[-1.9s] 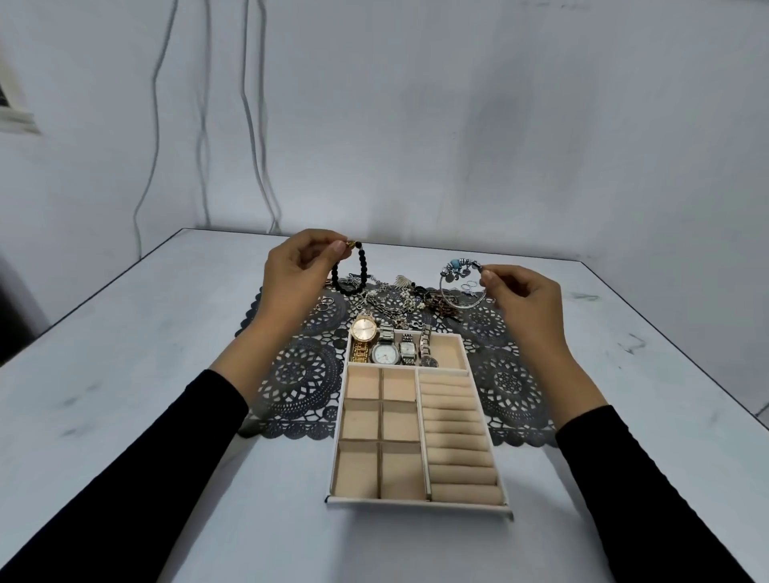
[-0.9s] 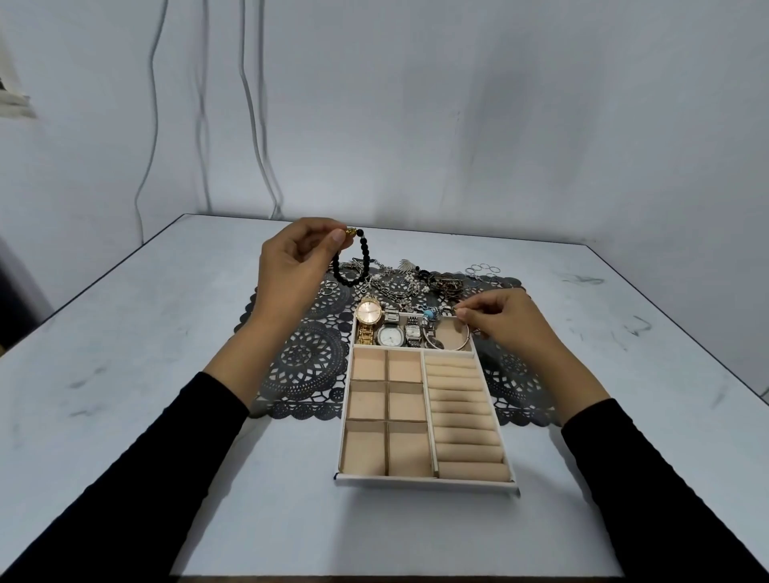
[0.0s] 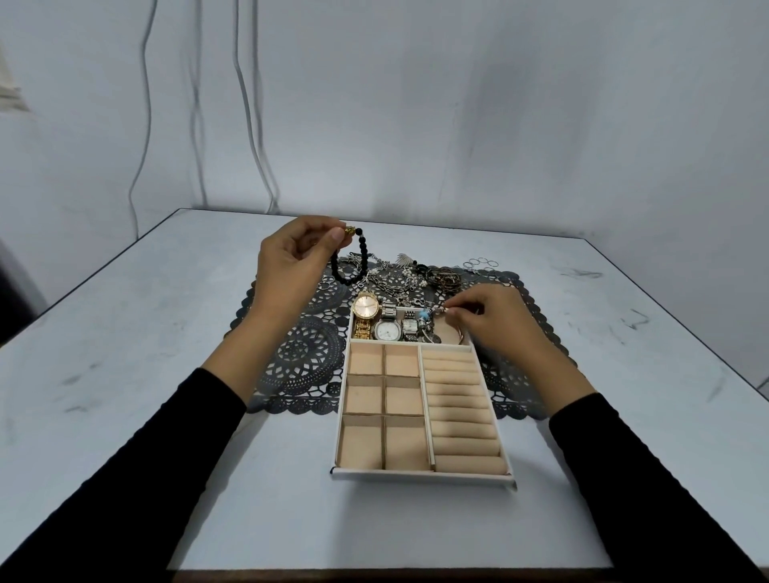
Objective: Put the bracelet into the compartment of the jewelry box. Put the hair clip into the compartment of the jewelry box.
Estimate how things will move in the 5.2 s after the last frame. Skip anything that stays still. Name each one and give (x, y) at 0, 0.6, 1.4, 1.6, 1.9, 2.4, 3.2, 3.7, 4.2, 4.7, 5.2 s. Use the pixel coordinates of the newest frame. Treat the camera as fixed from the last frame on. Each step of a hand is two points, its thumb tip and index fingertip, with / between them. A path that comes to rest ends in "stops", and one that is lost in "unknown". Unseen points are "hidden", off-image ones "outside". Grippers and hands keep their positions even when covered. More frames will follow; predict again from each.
black beaded bracelet: (350, 256) (358, 261) (401, 341) (401, 346) (404, 358) (406, 362) (406, 366) (408, 366) (401, 363) stops
left hand: (338, 234)/(342, 225) (347, 238)/(350, 231) (393, 321)/(400, 309) (395, 329)/(401, 319) (400, 344)/(413, 338) (409, 349)/(419, 342) (408, 360)/(417, 351) (412, 368)/(416, 354) (364, 295)/(369, 281) (362, 280)/(367, 260) (388, 265)/(394, 248)
right hand: (449, 311)/(444, 304) (490, 326)/(491, 304) (497, 339)/(495, 326) (498, 339)/(495, 324) (497, 339)/(496, 324) (496, 339)/(495, 323) (492, 350)/(490, 326) (492, 350)/(490, 326) (493, 337)/(495, 313) (485, 292)/(491, 278) (480, 272)/(480, 261)

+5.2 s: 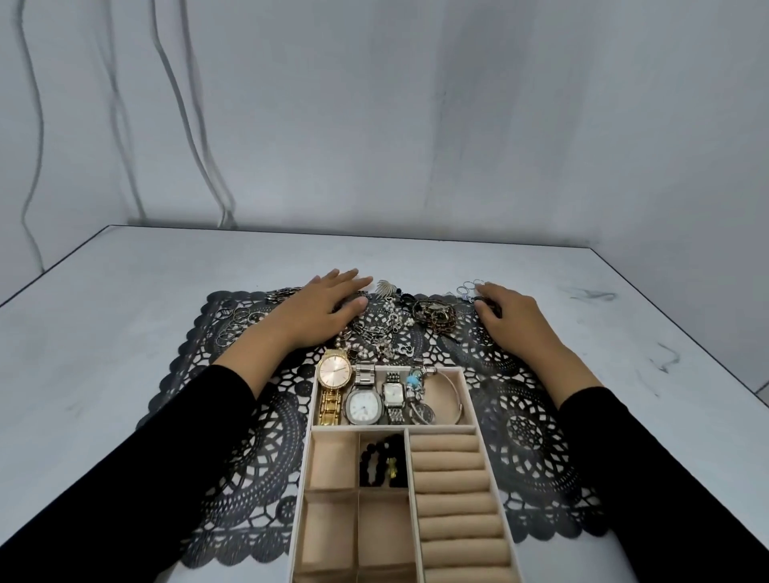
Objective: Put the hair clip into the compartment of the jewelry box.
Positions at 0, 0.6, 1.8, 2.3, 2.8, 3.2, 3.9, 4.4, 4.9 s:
chain bracelet with black plate: hidden hidden (337, 288) (337, 288) (339, 289) (343, 274) (342, 245) (323, 231) (289, 246)
silver fan-shaped hair clip: (386, 288) (386, 288) (386, 290) (386, 288) (387, 283) (393, 282) (395, 269) (394, 252) (396, 265)
left hand: (365, 299)/(372, 274) (360, 298)/(371, 285) (324, 278)/(334, 273) (319, 284)/(332, 276) (323, 286)/(331, 287) (333, 270)/(336, 272) (334, 239)/(337, 233) (316, 222)/(318, 210) (274, 239)/(278, 221)
right hand: (478, 303)/(477, 287) (428, 304)/(418, 292) (394, 291)/(385, 286) (398, 290)/(389, 286) (394, 280)/(387, 269) (399, 277)/(396, 271) (403, 267)/(401, 259) (408, 253)/(407, 240) (413, 269)/(415, 253)

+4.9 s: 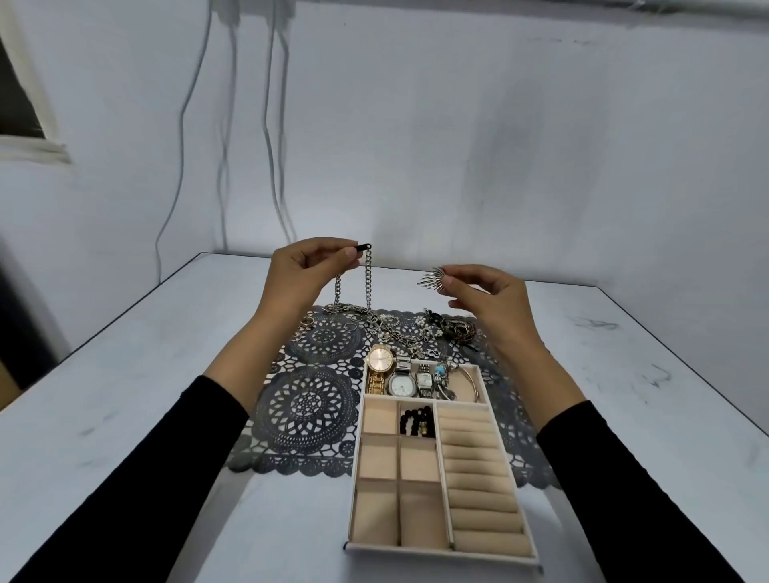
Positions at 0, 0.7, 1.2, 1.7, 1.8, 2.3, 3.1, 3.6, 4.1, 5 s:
chain bracelet with black plate: (359, 262) (361, 300) (361, 304) (360, 301) (361, 301) (369, 304) (385, 315) (399, 360) (406, 363) (385, 384)
silver fan-shaped hair clip: (431, 279) (426, 367) (419, 448) (418, 459) stops
left hand: (352, 256)/(354, 245) (346, 294)/(349, 281) (346, 295)/(347, 282) (347, 294)/(348, 281) (349, 295)/(350, 281) (357, 298)/(357, 284) (368, 310)/(371, 294) (385, 357)/(391, 339) (390, 356)/(398, 337) (374, 378)/(384, 358)
right hand: (444, 281)/(445, 269) (438, 375)/(433, 358) (425, 442)/(415, 430) (418, 452)/(405, 443) (417, 452)/(404, 442) (416, 454)/(402, 442) (507, 390)/(508, 369) (506, 391)/(507, 375) stops

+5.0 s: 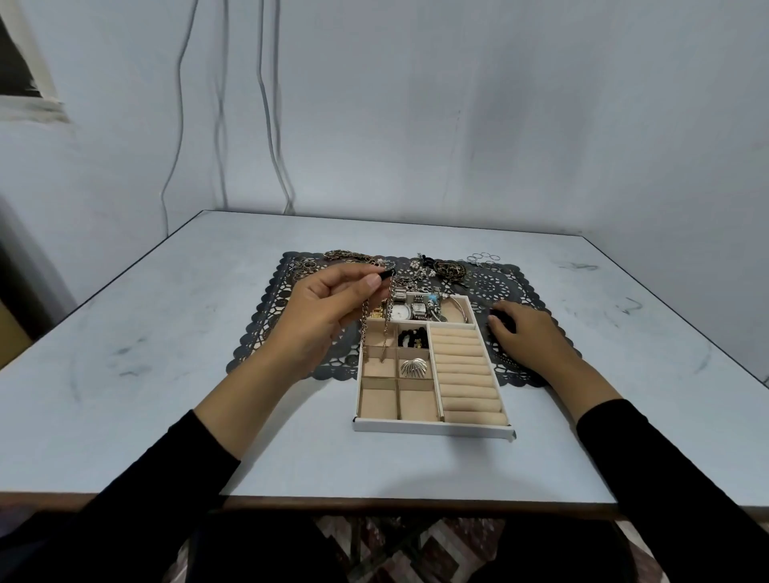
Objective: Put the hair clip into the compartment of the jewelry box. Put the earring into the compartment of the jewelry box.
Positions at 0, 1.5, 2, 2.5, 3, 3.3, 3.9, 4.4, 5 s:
chain bracelet with black plate: (383, 295) (388, 349) (382, 360) stops
left hand: (374, 287)/(382, 271) (385, 329)/(392, 324) (378, 343)/(386, 334) (381, 353)/(388, 346) (380, 354)/(385, 345) (388, 343)/(391, 328) (361, 281)/(361, 259) (386, 262)/(391, 255) (388, 261)/(394, 259)
right hand: (492, 317)/(491, 308) (491, 317)/(491, 307) (491, 316)/(492, 304) (492, 317)/(492, 305) (491, 316)/(491, 306) (491, 316)/(493, 304) (478, 284)/(482, 267) (429, 258)/(427, 252) (429, 267)/(428, 263)

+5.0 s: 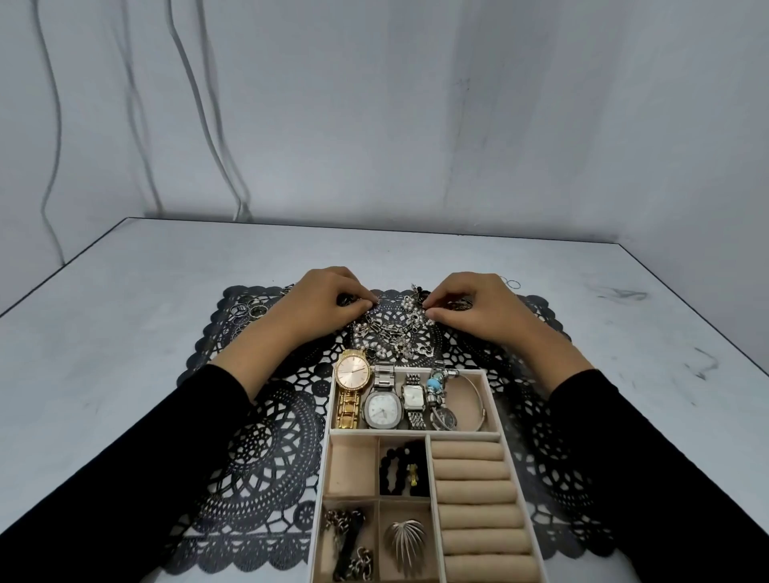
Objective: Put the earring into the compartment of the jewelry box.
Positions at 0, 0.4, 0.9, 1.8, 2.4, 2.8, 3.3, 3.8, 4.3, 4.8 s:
hoop earring with pearl flower: hidden (424, 325) (428, 303) (420, 293) (422, 286) (414, 293) (420, 294) (421, 299) (428, 314) (438, 367)
thin jeweled hoop earring: hidden hidden (374, 303) (382, 293) (400, 295) (405, 305) (390, 306) (389, 300) (374, 307) (350, 363)
left hand: (371, 302)/(379, 298) (368, 298)/(378, 293) (366, 301)/(372, 301) (376, 286)/(379, 286) (400, 290)/(403, 287) (406, 305)/(411, 296) (389, 301)/(390, 298) (388, 297)/(389, 283) (371, 304)/(375, 290) (346, 364)/(348, 345)
right hand: (428, 313)/(425, 307) (425, 327)/(421, 322) (435, 291)/(431, 295) (423, 291)/(419, 278) (425, 279)/(424, 274) (415, 286)/(414, 281) (422, 285)/(421, 281) (423, 292)/(422, 283) (430, 306)/(434, 299) (441, 355)/(444, 341)

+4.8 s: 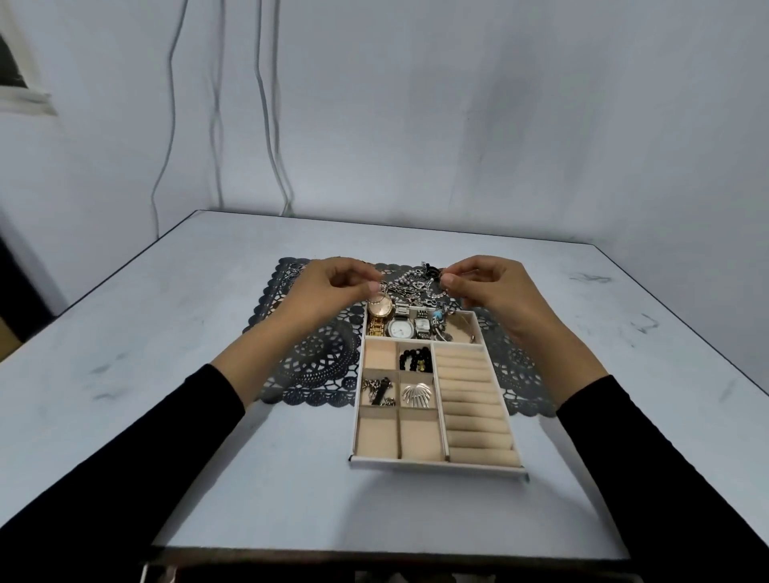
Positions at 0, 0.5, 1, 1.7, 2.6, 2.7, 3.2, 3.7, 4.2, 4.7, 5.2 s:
hoop earring with pearl flower: (440, 286) (419, 344) (410, 356) stops
thin jeweled hoop earring: (381, 290) (383, 310) (377, 307) (375, 307) (385, 345) (387, 348) (392, 358) (380, 360) stops
left hand: (379, 288)/(380, 278) (381, 309)/(384, 297) (374, 304)/(377, 292) (373, 305)/(376, 292) (388, 335)/(396, 324) (390, 337)/(397, 328) (395, 359)/(406, 349) (374, 317)/(385, 300) (350, 293)/(350, 272) (381, 279)/(387, 260) (401, 279)/(415, 274)
right hand: (442, 281)/(445, 276) (425, 336)/(421, 330) (410, 350)/(403, 343) (405, 349)/(405, 345) (495, 329)/(495, 309) (495, 334)/(493, 316) (494, 335)/(492, 320) (495, 333)/(493, 319) (487, 304)/(492, 286) (445, 274)/(442, 266) (426, 288)/(419, 284)

